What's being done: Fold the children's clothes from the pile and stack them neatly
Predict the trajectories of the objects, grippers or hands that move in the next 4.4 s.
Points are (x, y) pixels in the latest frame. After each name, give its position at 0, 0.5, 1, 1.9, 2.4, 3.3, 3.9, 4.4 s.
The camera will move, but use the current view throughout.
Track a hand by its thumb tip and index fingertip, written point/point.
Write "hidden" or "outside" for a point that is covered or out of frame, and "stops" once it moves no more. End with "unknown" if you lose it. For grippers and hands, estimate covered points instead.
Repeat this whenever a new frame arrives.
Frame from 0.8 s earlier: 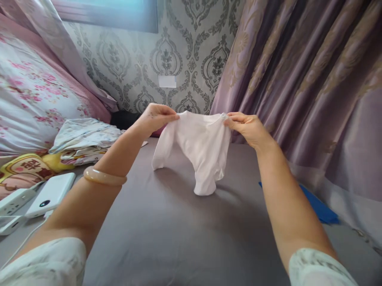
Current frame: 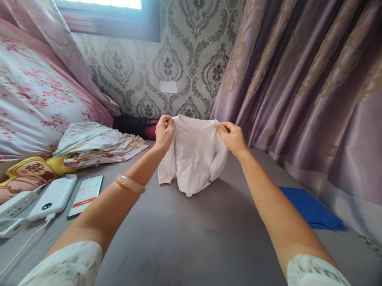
white long-sleeved child's shirt: (193, 153) (193, 155) (189, 203) (189, 194) (190, 191) (192, 187) stops
left hand: (172, 120)/(174, 122) (154, 120)/(159, 108) (172, 153)/(173, 155) (177, 157)/(177, 158) (180, 157)/(178, 158) (190, 160)/(190, 156) (209, 168)/(212, 167) (210, 169)/(212, 166)
right hand: (216, 126)/(216, 128) (237, 128)/(233, 127) (206, 158)/(208, 161) (203, 162)/(204, 163) (201, 160)/(201, 160) (225, 167)/(223, 169) (234, 195)/(235, 192) (257, 192)/(247, 189)

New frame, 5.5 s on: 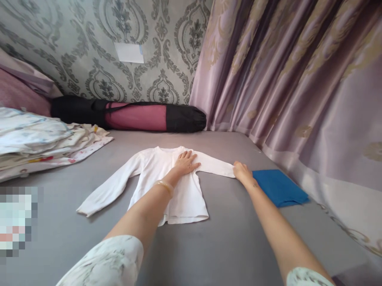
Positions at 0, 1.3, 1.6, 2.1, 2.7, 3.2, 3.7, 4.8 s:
right hand: (237, 168)/(233, 167) (217, 166)/(220, 160) (219, 164)/(221, 158) (174, 154)/(180, 148) (174, 154)/(175, 147) (150, 154)/(149, 151) (142, 158)/(148, 150) (143, 159)/(148, 150)

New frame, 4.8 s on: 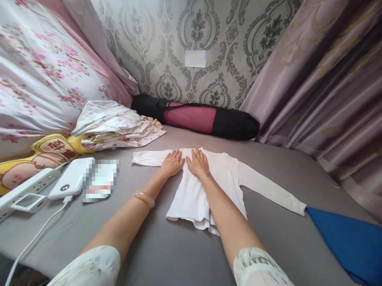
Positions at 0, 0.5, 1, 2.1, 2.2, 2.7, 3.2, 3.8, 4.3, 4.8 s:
left hand: (183, 159)/(181, 152) (149, 154)/(146, 150) (151, 155)/(147, 146) (180, 222)/(176, 200) (180, 220)/(177, 200) (178, 214)/(183, 197) (178, 214)/(184, 199) (160, 202)/(170, 193) (164, 207)/(173, 210) unknown
right hand: (188, 157)/(193, 150) (187, 157)/(193, 150) (197, 153)/(198, 147) (250, 241)/(244, 221) (251, 240)/(243, 221) (250, 238)/(243, 221) (249, 232)/(242, 216) (254, 229)/(248, 216) (258, 242)/(245, 244) (238, 214)/(229, 213)

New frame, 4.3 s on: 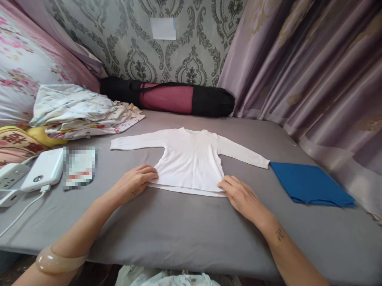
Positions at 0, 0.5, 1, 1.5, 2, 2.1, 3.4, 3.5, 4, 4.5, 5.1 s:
right hand: (231, 190)/(221, 194) (214, 173)/(208, 174) (174, 155)/(175, 146) (165, 159)/(171, 147) (151, 202)/(147, 183) (165, 188)/(155, 181) (224, 155)/(222, 154) (222, 155)/(221, 154) (224, 152)/(221, 154) (228, 151)/(224, 151) (228, 151)/(224, 151)

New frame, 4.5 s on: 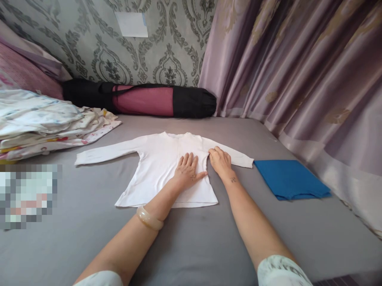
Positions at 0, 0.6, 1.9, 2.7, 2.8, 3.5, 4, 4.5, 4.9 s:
left hand: (206, 173)/(197, 157) (219, 190)/(207, 182) unknown
right hand: (212, 153)/(209, 154) (212, 153)/(208, 153) (186, 162)/(187, 152) (184, 189)/(183, 172) (186, 195)/(183, 177) (175, 167)/(174, 156) (168, 189)/(166, 172) (167, 236)/(161, 206) (233, 156)/(227, 154)

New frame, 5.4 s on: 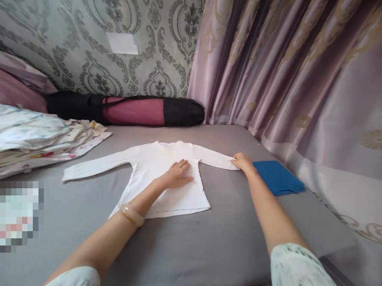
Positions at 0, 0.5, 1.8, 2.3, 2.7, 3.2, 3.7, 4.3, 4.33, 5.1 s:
left hand: (192, 178)/(191, 166) (195, 175)/(195, 166) (200, 162)/(195, 147) (198, 158)/(193, 145) (169, 146)/(167, 148) (160, 142)/(166, 148) (164, 151)/(163, 146) (159, 152)/(159, 143) (159, 153)/(159, 143) (157, 153)/(161, 150)

